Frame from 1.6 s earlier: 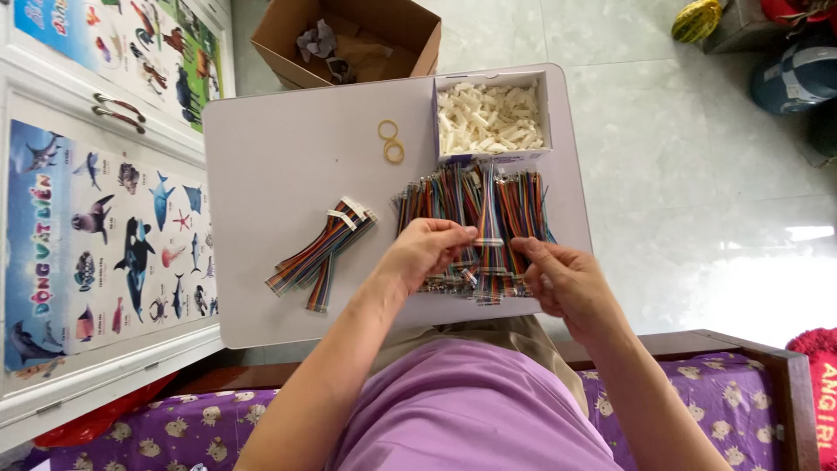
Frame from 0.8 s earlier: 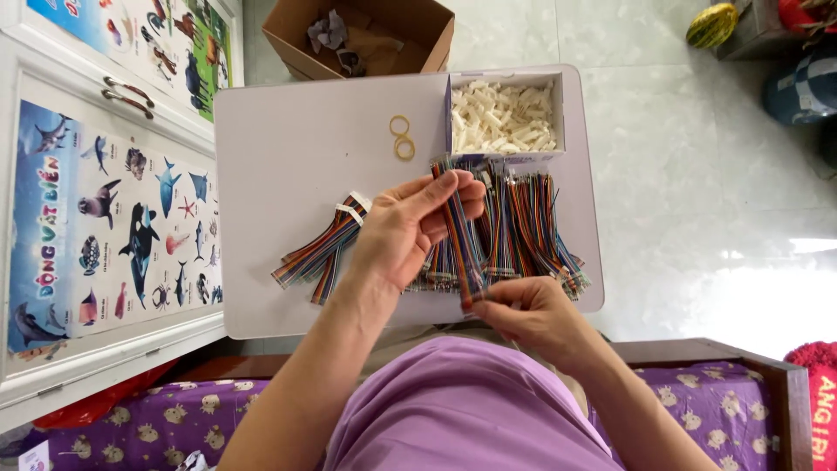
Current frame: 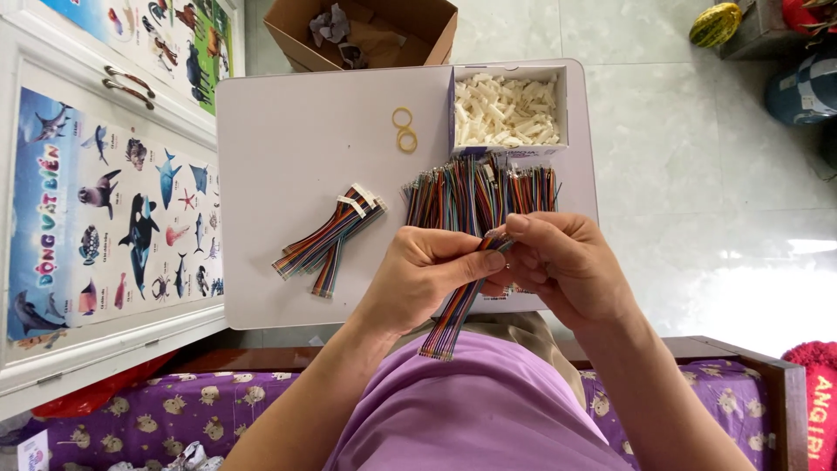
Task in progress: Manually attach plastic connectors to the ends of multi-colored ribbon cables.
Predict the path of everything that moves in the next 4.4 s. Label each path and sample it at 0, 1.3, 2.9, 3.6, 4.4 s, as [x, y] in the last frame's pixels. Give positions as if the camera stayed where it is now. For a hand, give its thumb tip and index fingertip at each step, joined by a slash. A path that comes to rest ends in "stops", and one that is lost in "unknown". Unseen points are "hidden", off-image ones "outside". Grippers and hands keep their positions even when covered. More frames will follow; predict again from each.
multi-colored ribbon cable: [460, 298] [448, 308] [454, 299] [461, 281] [432, 297]
right hand: [523, 217]/[504, 241] [509, 222]/[477, 243] [511, 226]/[492, 236] [513, 223]/[491, 227] [495, 261]/[475, 252]

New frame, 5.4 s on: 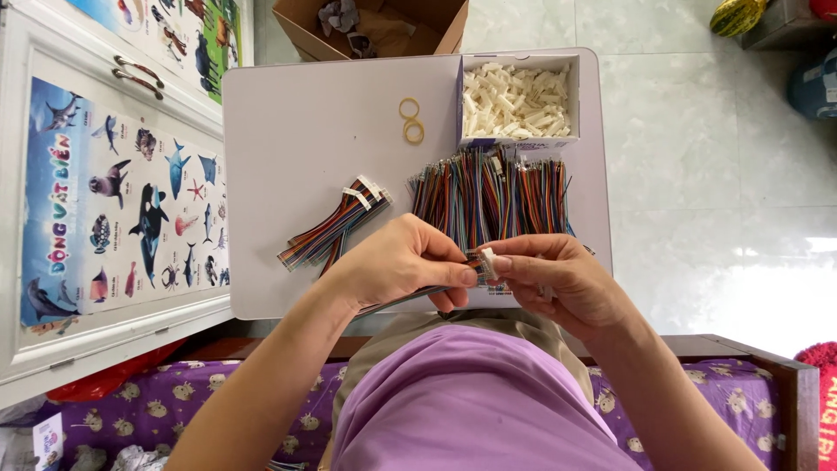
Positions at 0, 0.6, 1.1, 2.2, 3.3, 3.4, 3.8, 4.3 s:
multi-colored ribbon cable: [416, 292] [417, 293] [421, 294] [428, 259] [430, 250] [420, 240] [304, 215] [304, 215]
white plastic connector: [489, 263] [482, 259] [473, 255] [459, 249] [471, 241] [450, 223] [332, 167] [332, 167]
left hand: [474, 273]/[472, 284] [473, 268]/[471, 278] [466, 273]/[466, 284] [443, 258]/[438, 257] [454, 241]/[450, 251] [421, 223]/[424, 224] [455, 218]/[451, 196] [506, 253]/[504, 238]
right hand: [504, 258]/[487, 252] [492, 260]/[484, 254] [479, 265]/[474, 261] [477, 248]/[470, 244] [482, 249]/[471, 256] [499, 242]/[490, 245] [540, 243]/[562, 248] [527, 231]/[524, 263]

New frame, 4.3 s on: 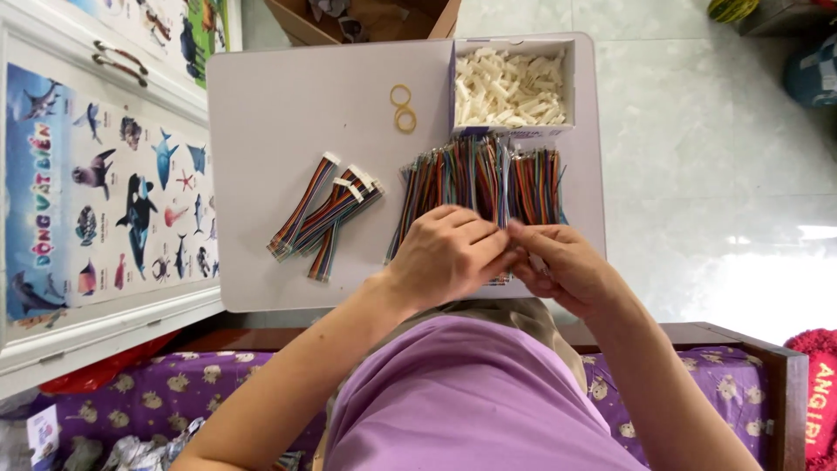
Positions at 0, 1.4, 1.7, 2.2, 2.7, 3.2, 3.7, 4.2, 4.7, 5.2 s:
multi-colored ribbon cable: [502, 203] [446, 294] [441, 298] [420, 282] [417, 297] [415, 299] [402, 300] [396, 295] stops
white plastic connector: hidden hidden hidden [492, 230] [463, 243] [479, 255] [476, 262] [473, 256] [478, 261] [474, 264]
left hand: [503, 247]/[501, 233] [475, 244]/[487, 244] [476, 246]/[488, 247] [454, 231]/[468, 234] [461, 258]/[473, 264] [461, 266]/[472, 272] [459, 276]/[464, 288] [459, 268]/[461, 280] [461, 268]/[463, 280] [459, 279]/[462, 289]
right hand: [524, 225]/[520, 258] [498, 204]/[471, 224] [492, 207]/[470, 225] [507, 216]/[478, 201] [485, 246]/[465, 241] [482, 272]/[463, 257] [491, 258]/[478, 252] [490, 250]/[476, 244] [494, 255]/[482, 251] [487, 265]/[476, 258]

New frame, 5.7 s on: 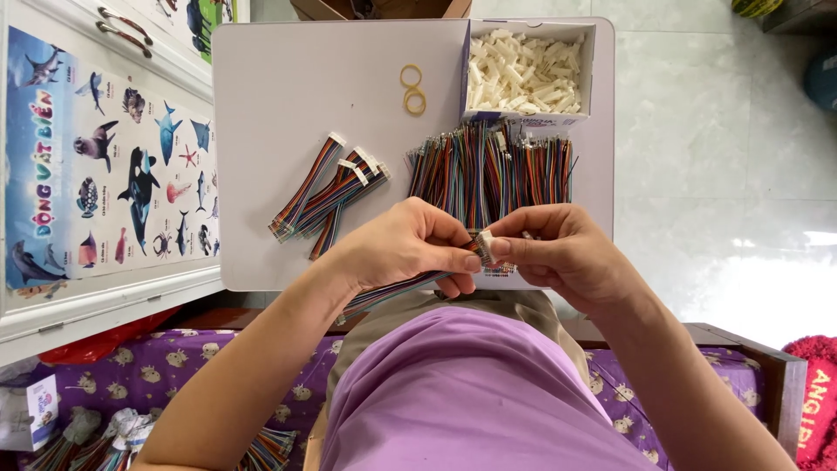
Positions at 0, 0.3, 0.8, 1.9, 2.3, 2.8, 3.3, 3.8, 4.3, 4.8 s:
multi-colored ribbon cable: [407, 283] [408, 281] [416, 272] [329, 204] stops
multi-colored ribbon cable: hidden hidden hidden hidden [506, 202] [519, 189] [489, 182] [456, 185] [450, 276] [449, 277]
white plastic connector: [485, 245] [479, 238] [480, 237] [370, 163] stops
left hand: [478, 260]/[481, 265] [477, 251]/[475, 259] [469, 251]/[463, 266] [464, 231]/[454, 194] [494, 260]/[487, 238] [497, 244]/[513, 208] [487, 226]/[505, 222] [467, 186]/[480, 191] [494, 222]/[502, 224] [495, 226]/[504, 230]
right hand: [499, 243]/[490, 237] [484, 242]/[480, 235] [487, 242]/[483, 236] [577, 220]/[580, 227] [519, 231]/[511, 264] [530, 207]/[502, 240] [501, 245]/[500, 279] [480, 266]/[462, 292] [522, 196]/[490, 211] [515, 190]/[494, 205]

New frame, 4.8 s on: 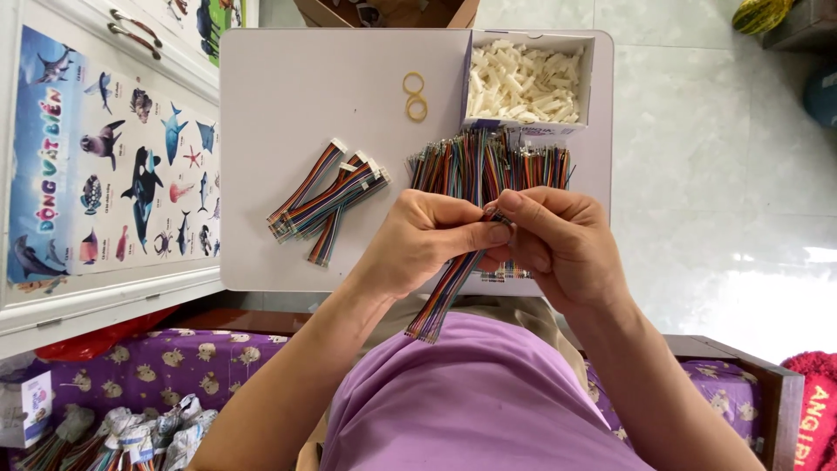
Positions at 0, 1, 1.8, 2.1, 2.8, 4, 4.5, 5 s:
multi-colored ribbon cable: [451, 279] [433, 277] [432, 284] [418, 290] [412, 280] [417, 281] [422, 275] [420, 275]
white plastic connector: hidden [506, 226] [490, 245] [490, 255] [491, 248] [483, 249] stops
left hand: [498, 229]/[507, 233] [475, 236]/[487, 243] [487, 271]/[493, 281] [477, 276]/[480, 285] [478, 256]/[477, 270] [476, 264]/[475, 271] [474, 261]/[470, 272] [467, 256]/[462, 275]
right hand: [519, 195]/[497, 209] [523, 231]/[500, 205] [505, 250]/[481, 227] [505, 256]/[492, 248] [507, 243]/[493, 238] [494, 251]/[484, 247] [486, 253]/[481, 249] [484, 255]/[478, 249]

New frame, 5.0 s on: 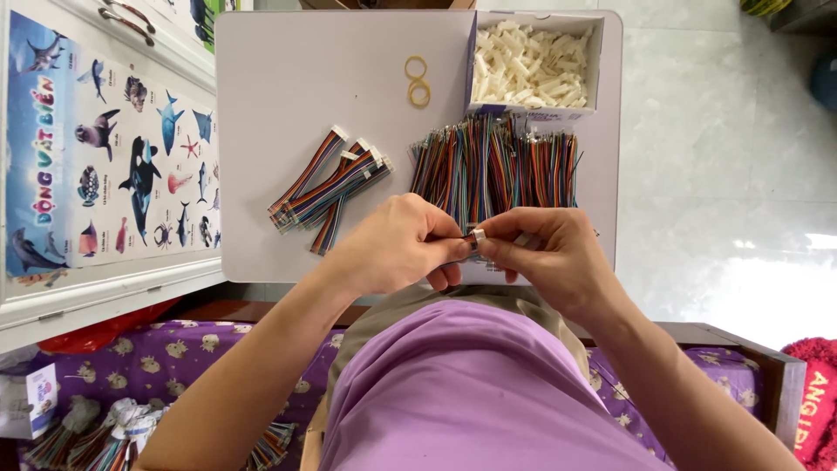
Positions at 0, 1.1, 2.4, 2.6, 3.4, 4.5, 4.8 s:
multi-colored ribbon cable: [418, 267] hidden [329, 171] stops
multi-colored ribbon cable: hidden hidden [472, 165] [453, 180] [442, 177] [448, 273] [450, 274]
white plastic connector: [479, 237] hidden [364, 130] stops
left hand: [466, 247]/[461, 266] [400, 182]/[389, 164] [492, 237]/[512, 223] [488, 226]/[503, 224] [471, 210]/[487, 214] [481, 221]/[492, 221] [480, 222]/[491, 221]
right hand: [483, 246]/[477, 240] [589, 154]/[567, 171] [493, 248]/[492, 264] [486, 254]/[475, 266] [476, 259]/[464, 271] [501, 183]/[475, 198] [500, 195]/[475, 200]

